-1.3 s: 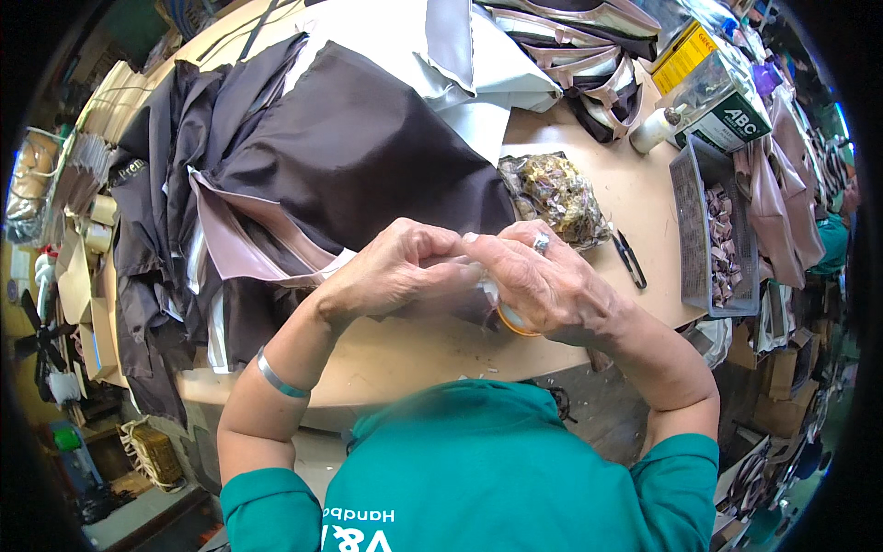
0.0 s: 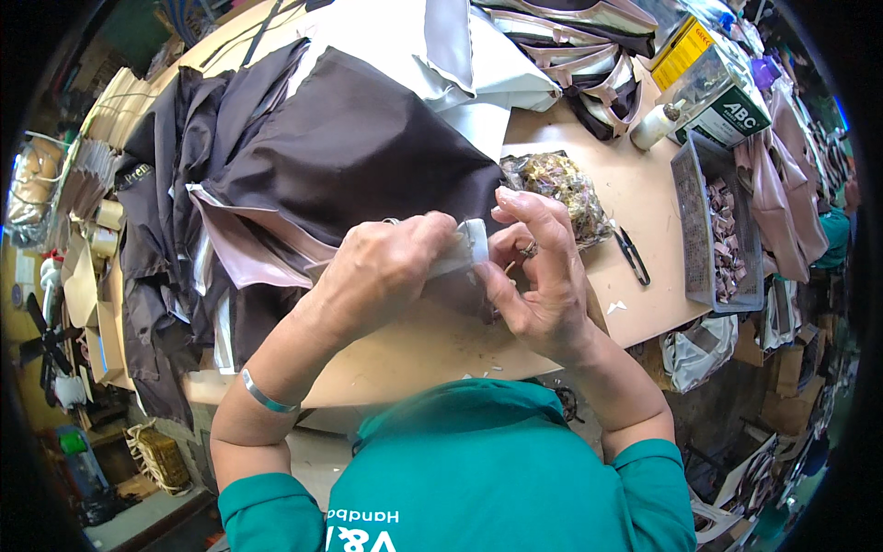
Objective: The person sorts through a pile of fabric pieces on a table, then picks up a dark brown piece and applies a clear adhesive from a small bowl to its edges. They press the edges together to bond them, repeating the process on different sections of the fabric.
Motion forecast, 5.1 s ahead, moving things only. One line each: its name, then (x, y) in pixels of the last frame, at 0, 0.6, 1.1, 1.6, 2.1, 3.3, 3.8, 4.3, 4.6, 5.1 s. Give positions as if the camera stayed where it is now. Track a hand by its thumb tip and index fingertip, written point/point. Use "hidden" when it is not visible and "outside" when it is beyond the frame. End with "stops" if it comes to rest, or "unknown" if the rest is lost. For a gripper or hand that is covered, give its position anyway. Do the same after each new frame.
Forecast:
dark brown fabric bag lining with pink trim: (352, 190) (349, 193) (352, 186) (360, 182) (358, 189) (359, 190) (361, 190) (355, 186) (381, 193) (229, 321)
left hand: (443, 246)/(442, 234) (436, 267)/(457, 228) (427, 260)/(445, 216) (432, 254)/(455, 213) (456, 273)/(481, 230) (449, 271)/(478, 231) (450, 279)/(480, 236) (447, 271)/(464, 208) (381, 267)/(384, 233) (144, 346)/(102, 296)
right hand: (484, 266)/(498, 193) (445, 297)/(468, 226) (503, 277)/(524, 224) (531, 355)/(554, 319) (489, 326)/(510, 240) (489, 323)/(500, 260) (491, 299)/(508, 216) (530, 268)/(542, 179) (573, 256)/(641, 147) (397, 84)/(431, 11)

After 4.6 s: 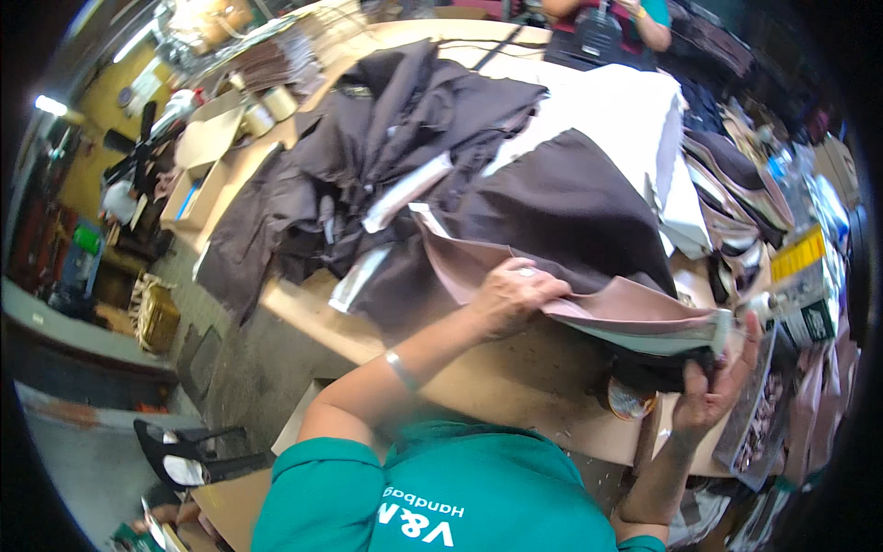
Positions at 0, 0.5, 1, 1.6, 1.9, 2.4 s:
dark brown fabric bag lining with pink trim: (573, 255) (447, 273) (211, 178) (239, 199) (249, 184) (249, 184)
left hand: (546, 309)/(568, 286) (360, 236)/(366, 163) (226, 193)/(229, 185) (257, 219)/(249, 205) (258, 213)/(251, 199) (271, 154)/(265, 138)
right hand: (695, 363)/(754, 316) (679, 214)/(697, 171) (494, 214)/(509, 187) (479, 266)/(489, 241) (476, 283)/(482, 253) (490, 304)/(490, 266)

